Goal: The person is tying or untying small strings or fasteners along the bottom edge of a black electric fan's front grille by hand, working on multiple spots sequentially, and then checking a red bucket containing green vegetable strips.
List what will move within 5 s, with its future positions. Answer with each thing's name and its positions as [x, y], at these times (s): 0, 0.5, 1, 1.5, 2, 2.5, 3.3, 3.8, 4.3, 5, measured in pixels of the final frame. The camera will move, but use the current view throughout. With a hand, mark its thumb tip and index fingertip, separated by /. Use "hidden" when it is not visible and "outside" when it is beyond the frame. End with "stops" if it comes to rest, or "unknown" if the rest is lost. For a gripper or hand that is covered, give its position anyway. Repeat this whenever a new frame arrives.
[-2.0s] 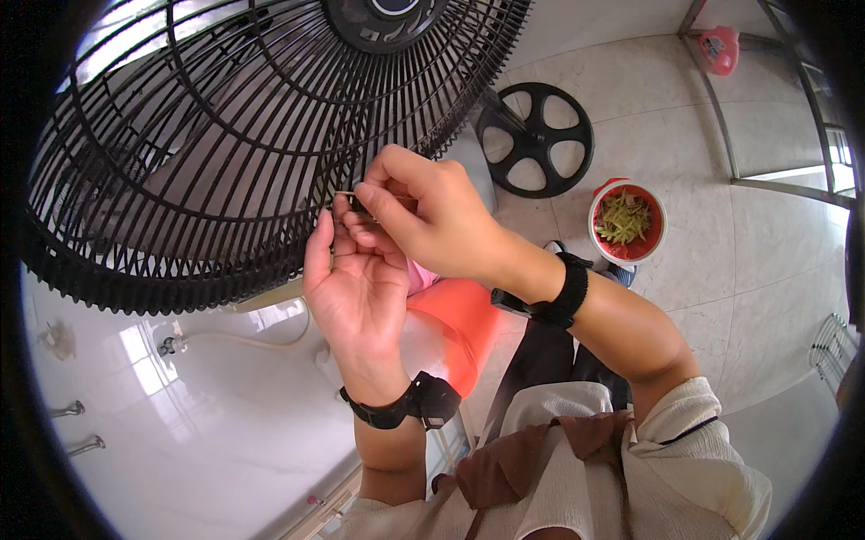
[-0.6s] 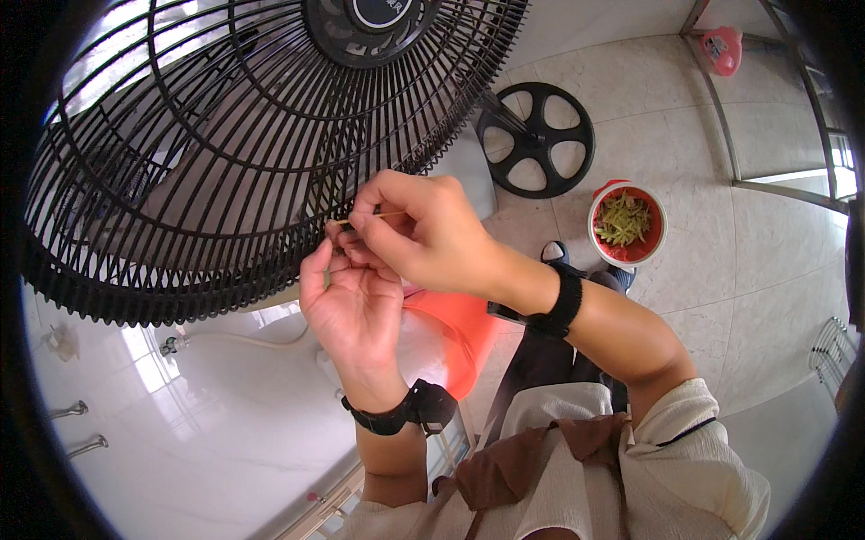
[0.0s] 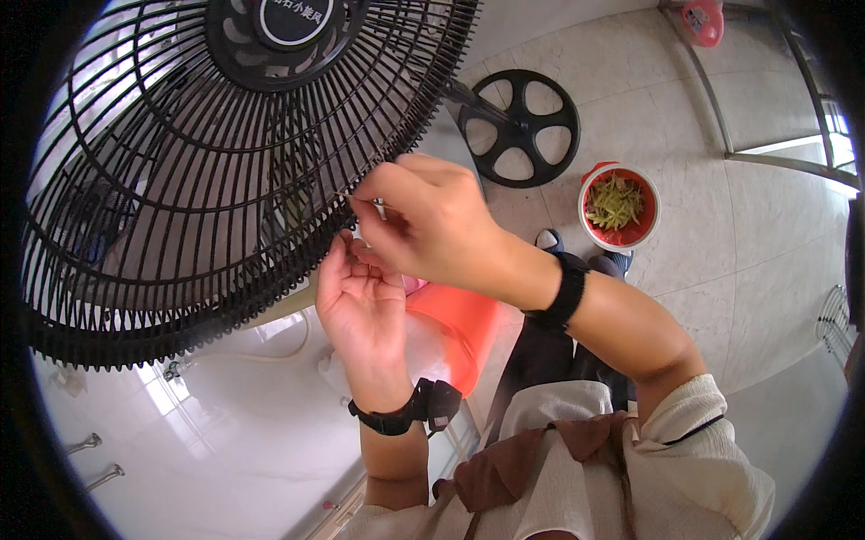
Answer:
thin wooden toothpick: [351, 197] [330, 169] hidden hidden hidden hidden hidden hidden hidden hidden
left hand: [330, 246]/[342, 234] [351, 225]/[361, 211] [366, 210]/[374, 198] [369, 196]/[389, 170] [365, 190]/[382, 164] [364, 189]/[380, 161] [367, 196]/[383, 166] [365, 195]/[380, 164] [379, 196]/[384, 169] [362, 205]/[377, 174]
right hand: [370, 208]/[378, 203] [348, 194]/[350, 199] [367, 187]/[363, 190] [358, 189]/[361, 190] [365, 205]/[353, 192] [361, 200]/[353, 199] [364, 204]/[356, 200] [355, 201]/[352, 197] [362, 190]/[362, 183] [361, 207]/[352, 201]

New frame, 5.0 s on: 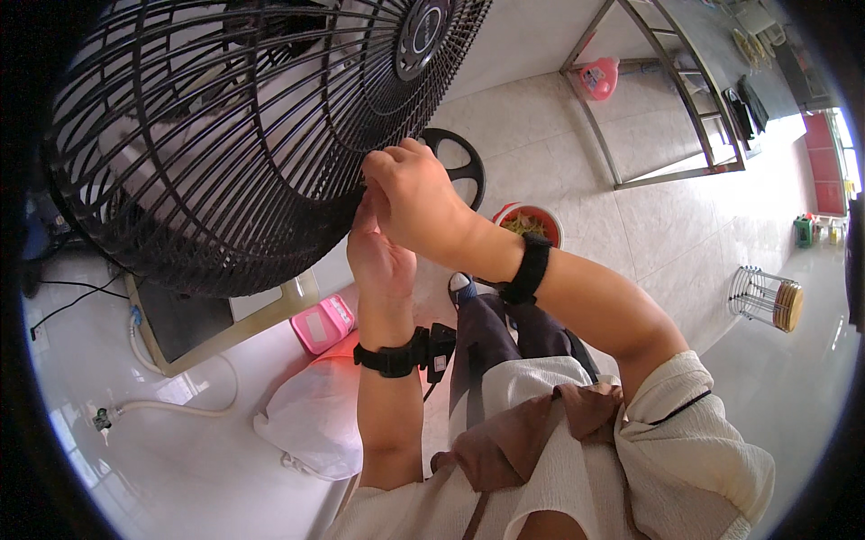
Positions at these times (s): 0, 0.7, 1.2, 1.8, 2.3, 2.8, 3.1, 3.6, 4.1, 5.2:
left hand: [372, 199]/[383, 176] [367, 197]/[381, 175] [363, 201]/[374, 186] [357, 210]/[372, 189] [354, 212]/[363, 192] [351, 203]/[358, 195] [355, 208]/[361, 197] [359, 205]/[366, 193] [356, 209]/[361, 198] [348, 204]/[357, 198]

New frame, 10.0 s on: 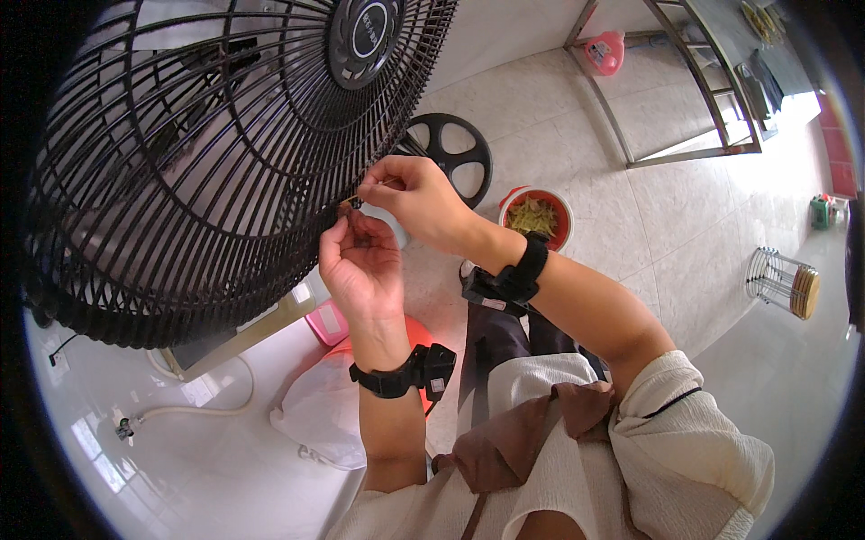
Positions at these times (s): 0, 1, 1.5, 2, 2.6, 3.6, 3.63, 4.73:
thin wooden toothpick: [351, 200] [565, 248] [559, 244] [561, 240] hidden [356, 165] [356, 160] hidden
left hand: [339, 219]/[343, 208] [534, 233]/[531, 239] [530, 232]/[525, 235] [529, 233]/[526, 232] [535, 229]/[519, 208] [367, 217]/[361, 196] [367, 216]/[362, 196] [367, 211]/[370, 185]
right hand: [364, 195]/[368, 196] [571, 246]/[566, 254] [565, 244]/[560, 250] [566, 240]/[561, 247] [571, 213]/[569, 218] [375, 187]/[372, 181] [374, 184]/[372, 178] [372, 190]/[376, 186]

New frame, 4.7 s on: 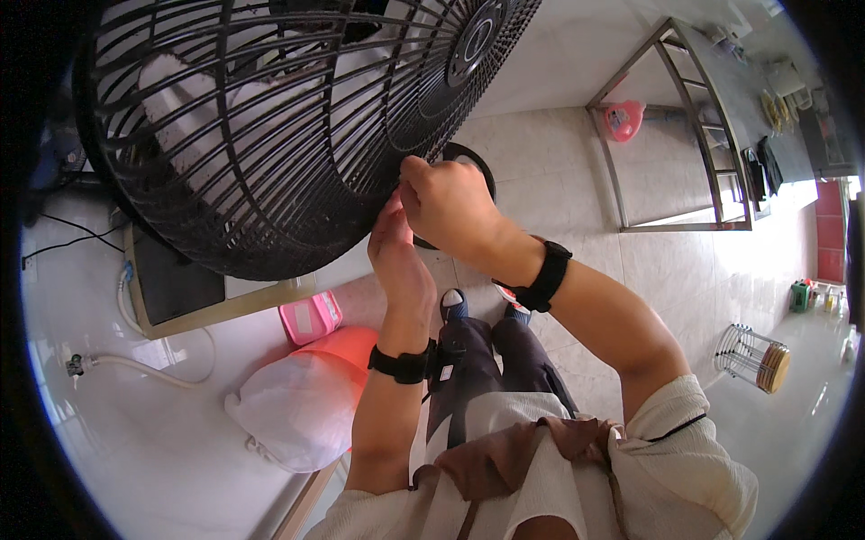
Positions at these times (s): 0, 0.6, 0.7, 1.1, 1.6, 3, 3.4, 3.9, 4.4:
left hand: [399, 209]/[405, 186] [407, 200]/[420, 180] [399, 200]/[411, 183] [385, 205]/[398, 187] [378, 208]/[392, 193] [378, 205]/[392, 192] [381, 204]/[393, 191] [384, 201]/[396, 190] [389, 201]/[398, 191]
right hand: [411, 190]/[417, 187] [410, 190]/[417, 189] [413, 185]/[416, 182] [427, 182]/[426, 178] [405, 181]/[403, 183] [410, 179]/[412, 177] [411, 186]/[415, 180] [416, 182]/[432, 182] [410, 190]/[426, 190]

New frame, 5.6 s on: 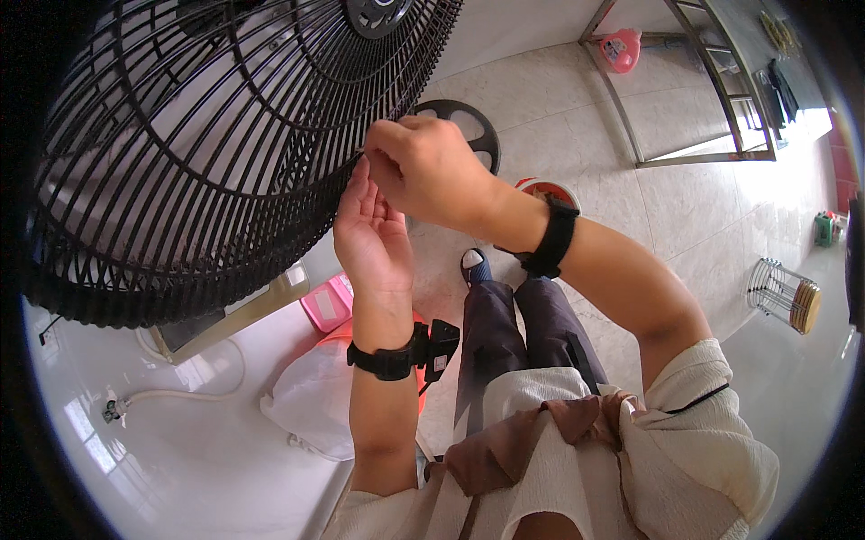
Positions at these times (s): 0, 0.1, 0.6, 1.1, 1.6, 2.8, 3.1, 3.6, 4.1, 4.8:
thin wooden toothpick: hidden hidden [366, 143] [370, 137] hidden [376, 141] [392, 144] hidden hidden hidden
left hand: [352, 182]/[363, 161] [353, 183]/[364, 162] [352, 181]/[363, 161] [353, 183]/[362, 163] [348, 183]/[355, 166] [354, 172]/[368, 154] [351, 172]/[369, 157] [356, 154]/[370, 147] [362, 158]/[374, 147] [379, 160]/[387, 146]
right hand: [376, 164]/[382, 157] [371, 170]/[379, 162] [387, 158]/[394, 152] [382, 138]/[385, 133] [374, 135]/[373, 135] [391, 136]/[389, 132] [406, 143]/[405, 136] [385, 146]/[395, 142] [377, 143]/[389, 136] [379, 143]/[389, 137]

